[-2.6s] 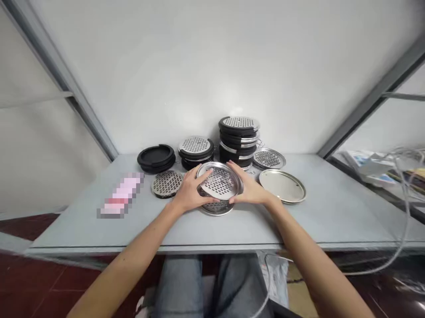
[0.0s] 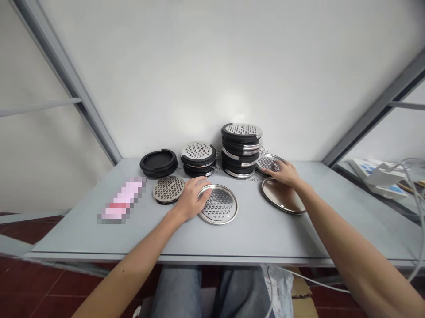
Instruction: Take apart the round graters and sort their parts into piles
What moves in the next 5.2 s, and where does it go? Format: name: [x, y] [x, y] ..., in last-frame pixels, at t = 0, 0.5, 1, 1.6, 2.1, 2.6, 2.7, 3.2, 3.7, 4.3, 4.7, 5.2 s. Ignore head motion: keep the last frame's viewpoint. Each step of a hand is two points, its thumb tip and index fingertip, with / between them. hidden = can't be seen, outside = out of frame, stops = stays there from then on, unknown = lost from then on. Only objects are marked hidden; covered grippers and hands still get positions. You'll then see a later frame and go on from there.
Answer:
left hand: [210, 189]/[213, 185] [212, 194]/[212, 184] [217, 227]/[216, 183] [215, 217]/[212, 180] [214, 204]/[213, 183] [212, 203]/[214, 184] [212, 204]/[214, 185] [212, 202]/[214, 187] [207, 191]/[211, 182] [208, 192]/[214, 184] [210, 193]/[215, 185] [211, 194]/[216, 186]
right hand: [262, 169]/[273, 162] [270, 169]/[267, 169] [225, 184]/[220, 184] [226, 186]/[222, 185] [229, 186]/[226, 188] [231, 183]/[228, 186] [231, 184]/[228, 186] [228, 188]/[228, 187] [229, 190]/[228, 190] stops

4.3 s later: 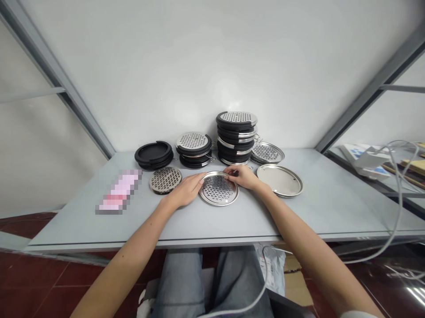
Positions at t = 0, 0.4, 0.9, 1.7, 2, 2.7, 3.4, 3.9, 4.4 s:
left hand: [204, 180]/[210, 173] [206, 181]/[211, 174] [207, 182]/[212, 174] [212, 201]/[210, 176] stops

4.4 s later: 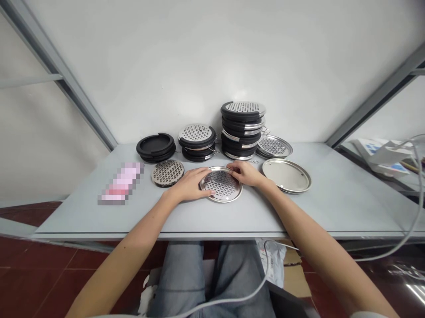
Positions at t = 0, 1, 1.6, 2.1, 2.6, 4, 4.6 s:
flat perforated steel disc: [220, 184] [221, 182] [222, 180] [225, 178] [219, 165] [169, 168] [168, 170]
left hand: [215, 194]/[214, 171] [214, 191]/[215, 167] [214, 192]/[213, 165] [215, 192]/[214, 167] [222, 184]/[205, 149] [182, 175]/[167, 157] [182, 175]/[167, 161]
right hand: [232, 172]/[229, 175] [230, 172]/[229, 174] [232, 168]/[230, 170] [234, 164]/[234, 163] [234, 157]/[232, 152] [227, 162]/[224, 163] [227, 164]/[224, 166]

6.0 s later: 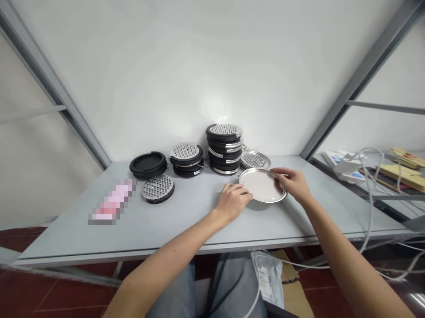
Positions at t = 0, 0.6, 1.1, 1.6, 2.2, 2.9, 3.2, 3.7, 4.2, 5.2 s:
black round plastic holder: [186, 156] [186, 156] [186, 156] [186, 156] [185, 157] [204, 182] [206, 184] [211, 189] [210, 194] [210, 193]
round steel grater with perforated lid: [185, 151] [185, 151] [185, 151] [185, 151] [185, 153] [202, 174] [203, 182] [207, 188] [206, 193] [206, 193]
left hand: [250, 199]/[252, 199] [258, 199]/[258, 198] [242, 196]/[242, 186] [207, 198]/[210, 184] [200, 192]/[203, 188] [193, 181]/[192, 171] [197, 188]/[198, 178] [203, 201]/[206, 192] [204, 213]/[201, 177] [202, 212]/[202, 177]
right hand: [275, 174]/[270, 172] [281, 180]/[275, 177] [282, 177]/[275, 174] [201, 170]/[196, 156] [196, 165]/[188, 157] [216, 184]/[215, 173] [218, 186]/[215, 178] [213, 206]/[208, 182] [215, 215]/[206, 185] [215, 212]/[209, 176]

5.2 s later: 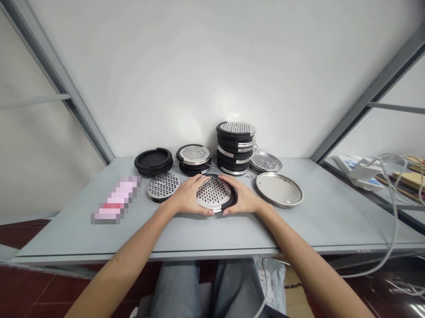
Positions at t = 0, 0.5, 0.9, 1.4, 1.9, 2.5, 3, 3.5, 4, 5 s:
black round plastic holder: [218, 194] [217, 197] [217, 197] [221, 195] [225, 190] [233, 182] [245, 192] [257, 189] [251, 185] [234, 194]
round steel grater with perforated lid: [214, 193] [215, 196] [215, 196] [212, 197] [215, 202] [213, 198] [211, 190] [206, 188] [211, 196] [212, 196]
left hand: [211, 215]/[211, 177] [213, 218]/[211, 179] [213, 219]/[213, 180] [211, 219]/[212, 184] [210, 226]/[215, 187] [209, 223]/[212, 182] [208, 216]/[206, 175] [209, 213]/[204, 174] [213, 220]/[210, 181] [216, 206]/[222, 183]
right hand: [226, 215]/[220, 176] [224, 222]/[216, 179] [223, 220]/[215, 180] [229, 217]/[221, 177] [241, 195]/[232, 176] [247, 177]/[241, 171] [253, 178]/[253, 175] [271, 174]/[273, 171] [266, 172]/[266, 169] [242, 177]/[241, 176]

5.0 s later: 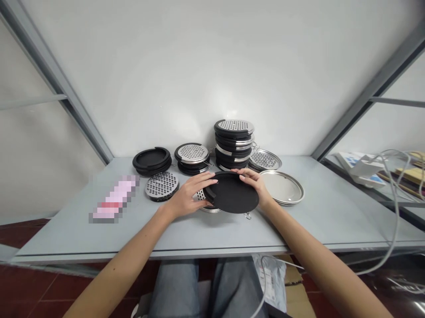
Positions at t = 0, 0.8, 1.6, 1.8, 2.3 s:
black round plastic holder: [231, 193] [193, 161] [134, 158] [136, 158] [148, 156]
left hand: [213, 204]/[219, 182] [181, 180]/[181, 173] [131, 169]/[131, 164] [134, 169]/[133, 164] [142, 167]/[141, 162]
right hand: [240, 176]/[238, 175] [264, 162]/[236, 163] [228, 190]/[221, 189] stops

